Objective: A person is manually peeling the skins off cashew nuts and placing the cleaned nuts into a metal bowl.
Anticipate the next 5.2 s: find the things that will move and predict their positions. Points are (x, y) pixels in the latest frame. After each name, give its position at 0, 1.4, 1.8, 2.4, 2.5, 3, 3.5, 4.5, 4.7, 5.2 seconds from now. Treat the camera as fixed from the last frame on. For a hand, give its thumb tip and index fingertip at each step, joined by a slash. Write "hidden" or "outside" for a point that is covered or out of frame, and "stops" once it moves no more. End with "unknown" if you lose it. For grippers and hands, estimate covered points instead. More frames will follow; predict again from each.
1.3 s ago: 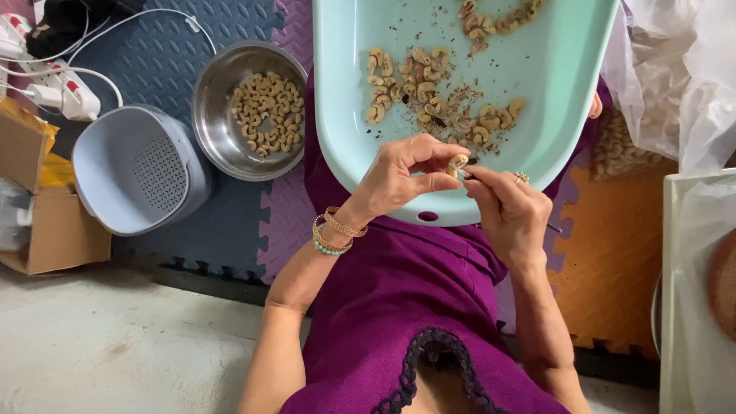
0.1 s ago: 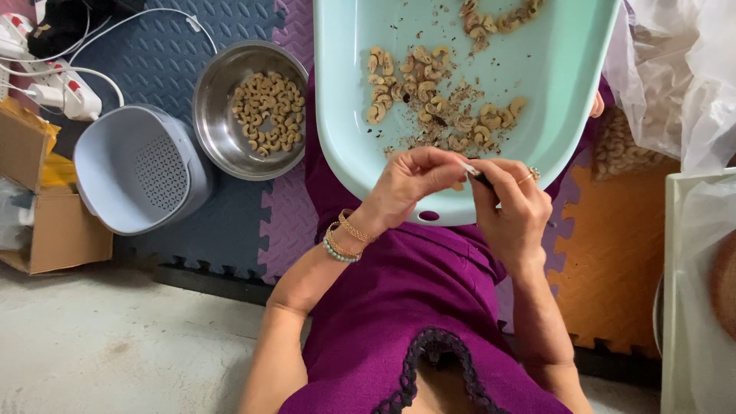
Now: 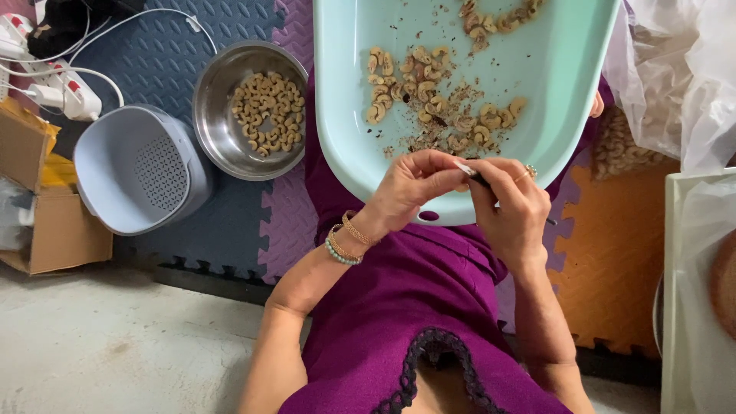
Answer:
cashew nut: (462, 175) (453, 166) (450, 162) (451, 167) (449, 169) (448, 171) (445, 171) (435, 176) stops
small black-handled peeling knife: (477, 177) (464, 185) (463, 184) (462, 185) (462, 187) (460, 185) (459, 186) (450, 185) (460, 187) (459, 190)
left hand: (462, 175)/(463, 162) (437, 170)/(447, 148) (437, 166)/(446, 143) (437, 168)/(446, 147) (435, 171)/(446, 151) (432, 173)/(444, 155) (432, 172)/(443, 155) (432, 191)/(440, 160) (433, 197)/(440, 163) (434, 199)/(440, 164)
right hand: (478, 168)/(472, 162) (467, 192)/(459, 175) (467, 191)/(458, 175) (468, 191)/(459, 175) (465, 192)/(456, 178) (462, 188)/(453, 174) (462, 190)/(452, 174) (453, 187)/(445, 177) (464, 188)/(454, 184) (464, 190)/(456, 185)

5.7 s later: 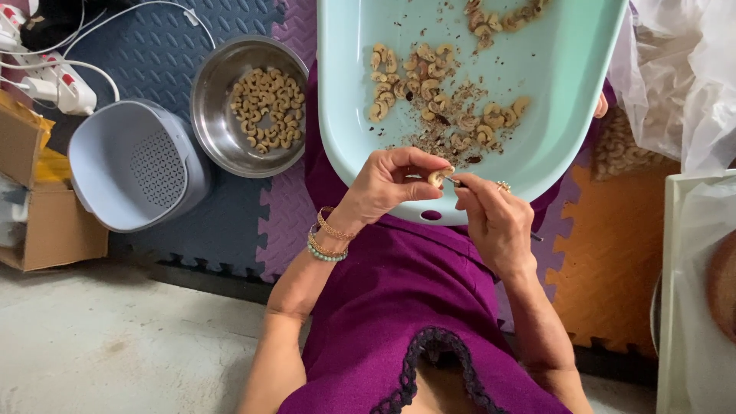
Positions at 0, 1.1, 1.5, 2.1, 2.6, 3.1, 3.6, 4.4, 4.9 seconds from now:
small black-handled peeling knife: (459, 184) (451, 192) (449, 192) (450, 186) (472, 186) (480, 173) (457, 188) stops
left hand: (438, 196)/(444, 163) (442, 203)/(447, 164) (444, 201)/(445, 164) (446, 197)/(441, 161) (450, 191)/(445, 156) (440, 179)/(445, 156) (438, 182)/(442, 155) (443, 188)/(440, 157) (445, 189)/(439, 161)
right hand: (462, 186)/(456, 178) (456, 196)/(447, 184) (452, 197)/(445, 185) (455, 186)/(448, 172) (458, 184)/(458, 167) (463, 171)/(463, 161) (458, 190)/(451, 179) (462, 185)/(457, 173) (458, 189)/(453, 179)

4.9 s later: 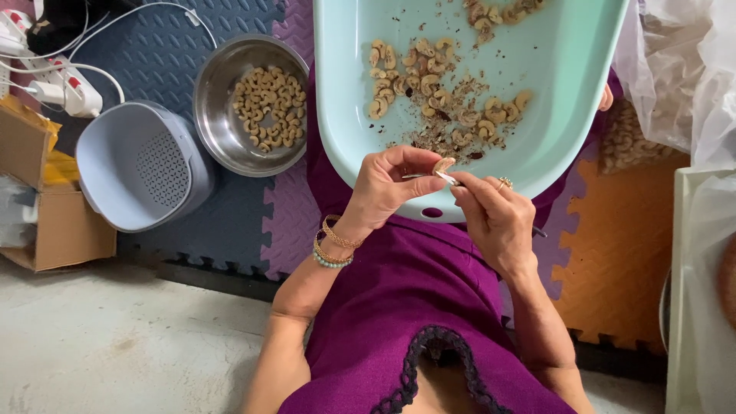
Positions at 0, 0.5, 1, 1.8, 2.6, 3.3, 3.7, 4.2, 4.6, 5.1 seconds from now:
small black-handled peeling knife: (459, 184) (455, 185) (456, 180) (459, 158) (449, 178) (449, 181) (460, 160) (453, 175) stops
right hand: (457, 187)/(452, 176) (456, 188)/(451, 179) (456, 183)/(455, 175) (462, 163)/(452, 152) (450, 181)/(444, 170) (450, 183)/(443, 173) (469, 168)/(459, 157) (454, 180)/(448, 169) (449, 186)/(444, 179) (449, 180)/(446, 166)

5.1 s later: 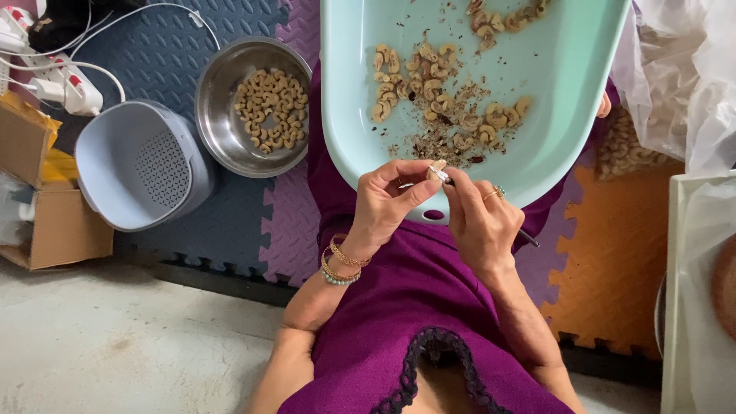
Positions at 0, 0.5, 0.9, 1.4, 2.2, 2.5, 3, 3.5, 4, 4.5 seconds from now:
cashew nut: (437, 167) (435, 166) (440, 173) (436, 169) (435, 170) (477, 175) (487, 192) (429, 160) (429, 167) (439, 170)
small black-handled peeling knife: (451, 182) (451, 178) (476, 180) (453, 188) (452, 179) (503, 171) (529, 187) (468, 172) (450, 177) (458, 183)
left hand: (438, 187)/(430, 165) (439, 182)/(433, 162) (434, 185)/(436, 164) (436, 184)/(436, 160) (438, 183)/(435, 161) (471, 193)/(468, 168) (484, 207)/(488, 186) (431, 175)/(427, 153) (433, 180)/(425, 162) (436, 185)/(435, 168)
right hand: (451, 184)/(449, 170) (453, 181)/(447, 167) (455, 177)/(456, 167) (453, 190)/(446, 178) (454, 180)/(450, 166) (498, 176)/(494, 166) (507, 186)/(504, 177) (470, 177)/(463, 162) (455, 184)/(447, 167) (460, 188)/(452, 173)

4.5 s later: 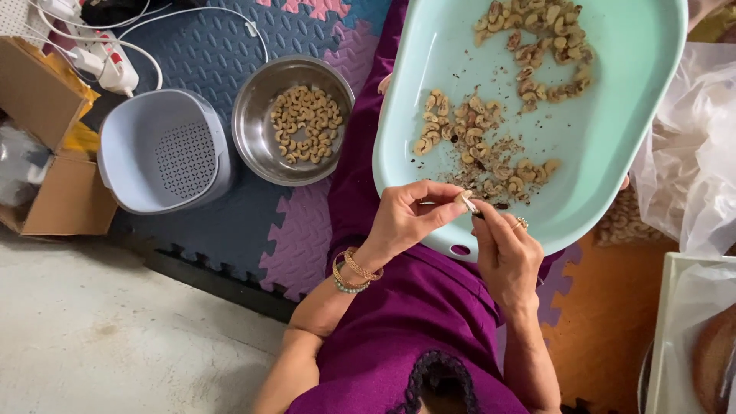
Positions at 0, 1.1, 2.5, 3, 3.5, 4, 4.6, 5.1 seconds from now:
cashew nut: (462, 198) (462, 204) (471, 212) (473, 203) (470, 196) stops
small black-handled peeling knife: (477, 213) (480, 215) (493, 213) (495, 214) (488, 221) (477, 219) stops
left hand: (458, 211)/(458, 195) (460, 217)/(459, 199) (461, 209)/(472, 190) (469, 214)/(472, 183) (463, 210)/(464, 189) (462, 212)/(461, 195) (458, 214)/(461, 200) (464, 214)/(463, 202)
right hand: (478, 218)/(473, 202) (480, 219)/(474, 205) (482, 222)/(473, 221) (477, 217)/(475, 213) (468, 219)/(469, 211) (477, 222)/(474, 204) stops

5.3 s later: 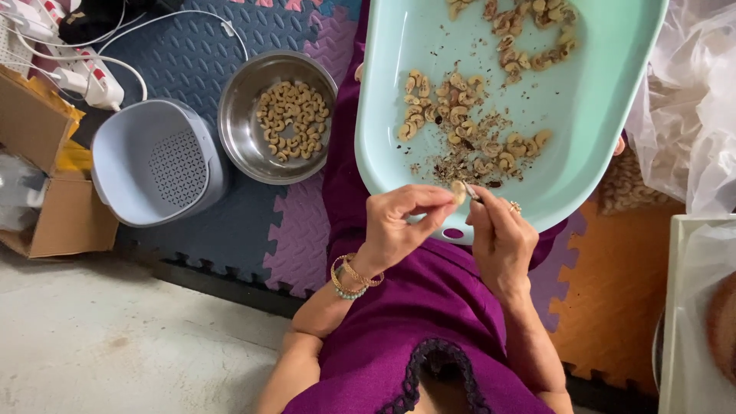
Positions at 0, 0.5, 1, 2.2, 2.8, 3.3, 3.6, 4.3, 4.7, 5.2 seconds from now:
cashew nut: (459, 192) (454, 185) (455, 187) (466, 208) (462, 199) (457, 184) (456, 186) (455, 187) (463, 205) (455, 182)
small black-handled peeling knife: (476, 198) (468, 206) (474, 211) (489, 206) (488, 197) (468, 207) (469, 206) (468, 206) (477, 187) (468, 205)
left hand: (452, 211)/(452, 197) (449, 205)/(447, 191) (450, 205)/(444, 188) (453, 217)/(442, 219) (451, 208)/(456, 192) (447, 201)/(447, 186) (448, 204)/(447, 186) (449, 204)/(447, 188) (452, 218)/(451, 206) (444, 199)/(445, 186)
right hand: (478, 201)/(468, 188) (470, 210)/(463, 194) (477, 218)/(470, 201) (470, 210)/(465, 197) (469, 202)/(464, 196) (468, 212)/(462, 197) (471, 211)/(464, 196) (471, 210)/(465, 195) (480, 192)/(473, 180) (469, 209)/(461, 195)

